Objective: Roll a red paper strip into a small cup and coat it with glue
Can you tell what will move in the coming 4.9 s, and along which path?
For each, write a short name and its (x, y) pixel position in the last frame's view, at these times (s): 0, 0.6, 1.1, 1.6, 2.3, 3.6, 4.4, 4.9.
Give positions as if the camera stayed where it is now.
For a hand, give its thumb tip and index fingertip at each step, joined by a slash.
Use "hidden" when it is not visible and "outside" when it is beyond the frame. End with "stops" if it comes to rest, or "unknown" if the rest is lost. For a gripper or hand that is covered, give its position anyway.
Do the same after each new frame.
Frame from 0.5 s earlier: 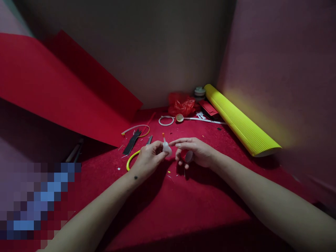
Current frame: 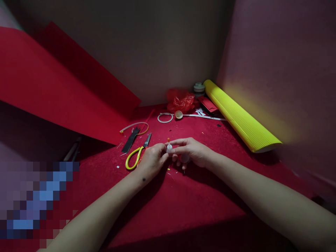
small red paper cup: (184, 159) (181, 158) (181, 159) (180, 161) (180, 158) (175, 143) (173, 146) (173, 145)
white glue bottle: (169, 148) (169, 149) (169, 147) (168, 149) (166, 150) (152, 132) (146, 132) (145, 132)
small orange glue cap: (169, 139) (167, 138) (169, 136) (140, 146) (107, 158) stops
left hand: (169, 154)/(168, 157) (164, 141)/(164, 135) (169, 138)/(169, 142) (127, 138)/(129, 138) (153, 156)/(153, 150) (154, 130)/(154, 131) (148, 130)/(149, 132) (148, 129)/(149, 132)
right hand: (170, 152)/(164, 147) (169, 153)/(168, 153) (170, 155)/(169, 155) (167, 155)/(165, 154) (168, 150)/(160, 146) (182, 152)/(171, 136) (173, 153)/(166, 139) (173, 157)/(165, 137)

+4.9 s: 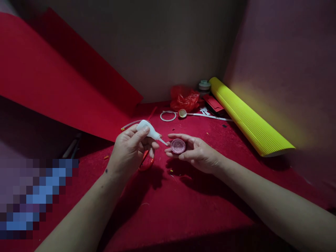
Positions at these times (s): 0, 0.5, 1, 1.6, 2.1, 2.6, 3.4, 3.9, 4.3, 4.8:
white glue bottle: (149, 131) (152, 132) (157, 135) (158, 137) (160, 139) (161, 140) (159, 140) (160, 141) stops
left hand: (152, 129)/(154, 132) (162, 137)/(158, 135) (169, 140)/(165, 137) (164, 139)/(166, 140) (165, 140)/(169, 142) (166, 141)/(168, 144) (163, 142)/(168, 143) (165, 143)/(168, 144) (166, 144)/(170, 147) (165, 145)/(170, 147)
right hand: (178, 160)/(170, 137) (173, 158)/(169, 136) (173, 159)/(169, 139) (173, 161)/(169, 140) (172, 162)/(168, 141) stops

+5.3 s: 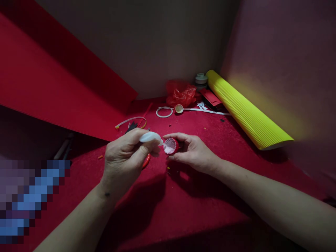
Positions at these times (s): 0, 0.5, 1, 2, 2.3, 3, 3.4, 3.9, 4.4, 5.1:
white glue bottle: (151, 138) (157, 143) (155, 140) (152, 141) (153, 142) (151, 141) (156, 146) stops
left hand: (155, 140)/(160, 143) (160, 144)/(166, 148) (159, 143)/(164, 146) (157, 143)/(162, 142) (156, 144)/(162, 142) (150, 145)/(158, 143) (156, 148)/(162, 147) (152, 147)/(161, 144) (157, 148)/(161, 147) (156, 148)/(163, 147)
right hand: (168, 160)/(163, 139) (168, 160)/(162, 140) (168, 160)/(162, 140) (168, 163)/(160, 142) stops

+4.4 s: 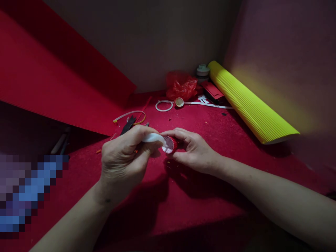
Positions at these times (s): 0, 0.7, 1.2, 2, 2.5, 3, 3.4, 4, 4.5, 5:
white glue bottle: (154, 139) (154, 138) (153, 138) (156, 138) (150, 131) (151, 134) (150, 133) (148, 130) (149, 130) (149, 133)
left hand: (157, 141)/(162, 140) (157, 141)/(164, 140) (157, 141)/(163, 141) (158, 141)/(164, 140) (157, 132)/(157, 134) (158, 134)/(156, 136) (159, 135)/(154, 135) (150, 127)/(149, 133) (149, 130)/(151, 127) (156, 135)/(154, 132)

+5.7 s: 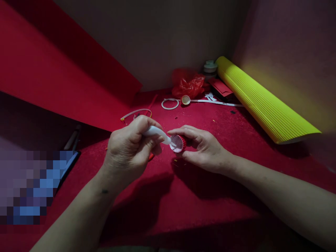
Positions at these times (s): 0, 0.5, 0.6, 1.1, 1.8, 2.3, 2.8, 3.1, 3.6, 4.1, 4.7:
small red paper cup: (177, 143) (177, 144) (178, 144) (177, 143) (177, 145) (177, 143) (175, 145) (175, 144) (174, 152) stops
white glue bottle: (156, 133) (156, 135) (157, 135) (157, 137) (159, 137) (153, 134) (147, 132) (150, 135) (144, 130) (146, 133) (149, 132)
left hand: (161, 136)/(163, 135) (161, 138)/(165, 137) (161, 137)/(165, 137) (162, 140)/(165, 139) (161, 140)/(167, 140) (162, 136)/(162, 135) (156, 134)/(152, 138) (158, 136)/(153, 141) (154, 130)/(151, 134) (155, 132)/(150, 137) (157, 133)/(155, 138)
right hand: (178, 152)/(167, 135) (177, 151)/(166, 136) (177, 152)/(166, 137) (179, 150)/(167, 136) (179, 152)/(166, 138) (176, 155)/(167, 133) (175, 161)/(167, 135) (174, 162)/(167, 135) (180, 167)/(163, 144) (181, 162)/(167, 147) (184, 156)/(171, 143)

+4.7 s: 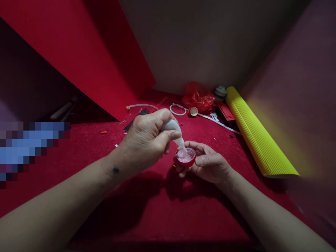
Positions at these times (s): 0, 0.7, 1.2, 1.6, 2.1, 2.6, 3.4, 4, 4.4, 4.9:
small red paper cup: (185, 157) (186, 156) (186, 156) (186, 157) (189, 151) (191, 149) (190, 151) (189, 152) (190, 152) (195, 152)
white glue bottle: (173, 131) (174, 131) (175, 134) (176, 136) (174, 124) (165, 111) (152, 90) (157, 80) (194, 56) (254, 1)
left hand: (180, 133)/(179, 138) (177, 133)/(180, 140) (174, 135)/(177, 142) (178, 140)/(183, 145) (179, 129)/(177, 125) (167, 114)/(170, 109) (155, 98)/(154, 95) (163, 93)/(159, 92) (194, 63)/(192, 71) (248, 9)/(244, 25)
right hand: (197, 164)/(183, 147) (196, 163)/(182, 149) (196, 163)/(182, 148) (196, 162)/(183, 147) (199, 159)/(186, 144) (200, 156)/(187, 142) (199, 158)/(187, 144) (197, 158)/(186, 144) (198, 159)/(186, 145) (203, 161)/(193, 151)

